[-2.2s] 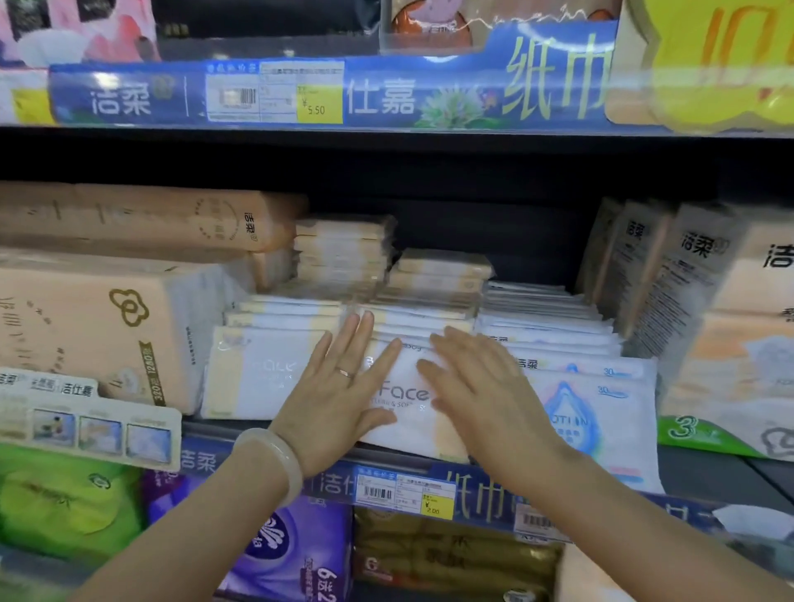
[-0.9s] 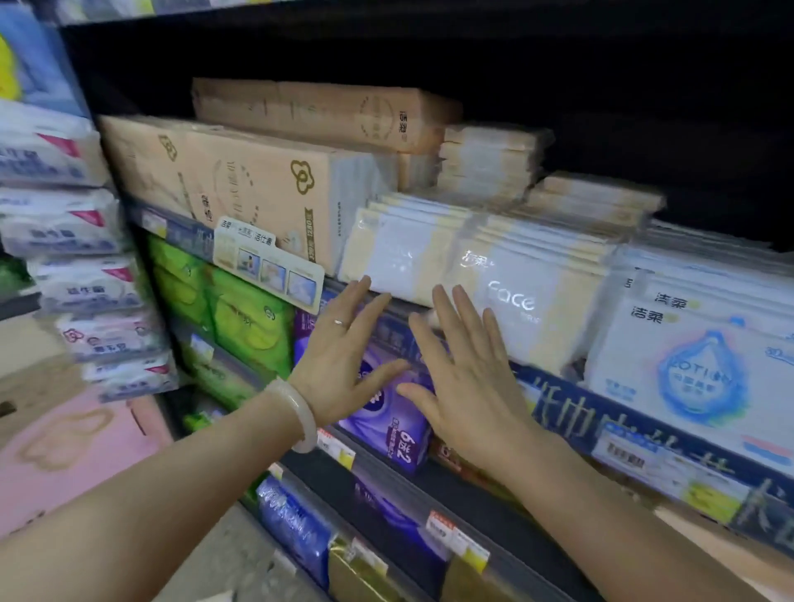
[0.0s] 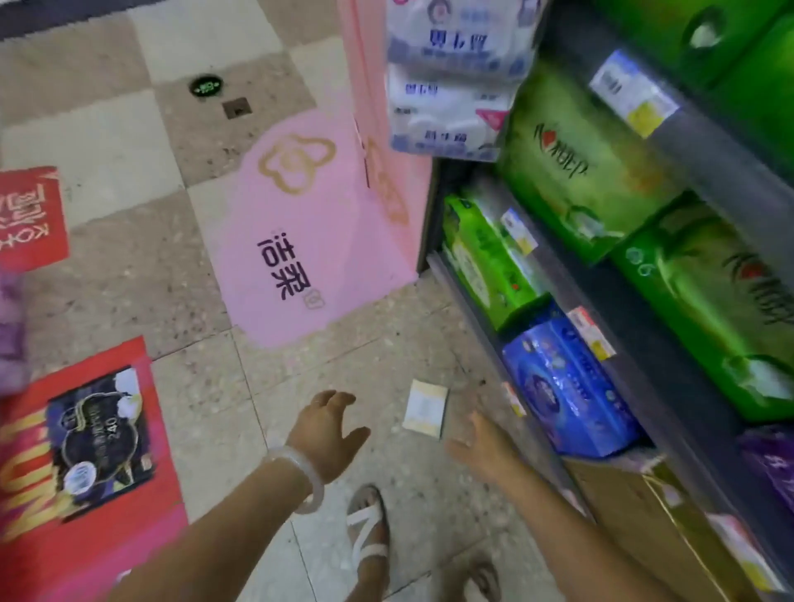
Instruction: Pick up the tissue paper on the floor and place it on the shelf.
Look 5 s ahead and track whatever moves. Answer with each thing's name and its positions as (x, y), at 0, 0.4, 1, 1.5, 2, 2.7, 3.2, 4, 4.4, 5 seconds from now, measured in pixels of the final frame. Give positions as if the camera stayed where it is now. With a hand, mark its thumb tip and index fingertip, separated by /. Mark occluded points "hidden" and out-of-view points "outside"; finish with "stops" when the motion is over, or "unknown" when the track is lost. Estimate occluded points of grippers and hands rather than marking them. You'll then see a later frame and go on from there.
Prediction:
small white and cream Face tissue pack: (426, 408) (426, 408) (422, 407) (431, 401) (606, 243) hidden hidden hidden hidden hidden
left hand: (367, 424)/(352, 391) (391, 424)/(380, 408) (408, 432)/(397, 421) (408, 419)/(387, 395) (542, 306)/(485, 196) unknown
right hand: (447, 447)/(457, 419) (421, 423)/(436, 420) (419, 412)/(426, 380) (421, 400)/(445, 387) (594, 221)/(626, 234) unknown

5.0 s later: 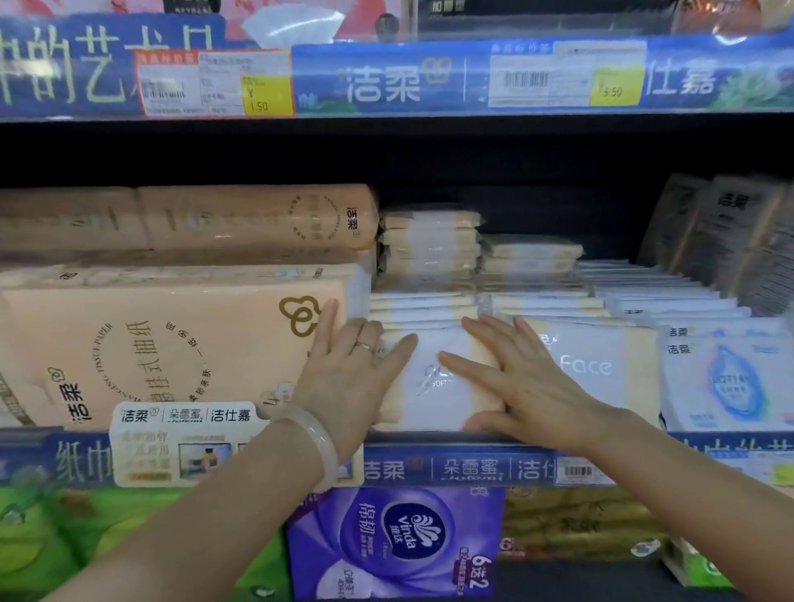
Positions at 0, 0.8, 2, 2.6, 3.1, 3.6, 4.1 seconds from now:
left hand: (362, 423)/(397, 330) (474, 393)/(440, 291) (506, 367)/(455, 343) (614, 387)/(564, 337) (740, 396)/(694, 293) (732, 391)/(668, 279) (720, 378)/(654, 280)
right hand: (460, 417)/(439, 345) (529, 360)/(537, 308) (552, 362)/(546, 307) (685, 380)/(693, 302) (713, 365)/(775, 301) (693, 303)/(676, 277) (676, 307)/(655, 313)

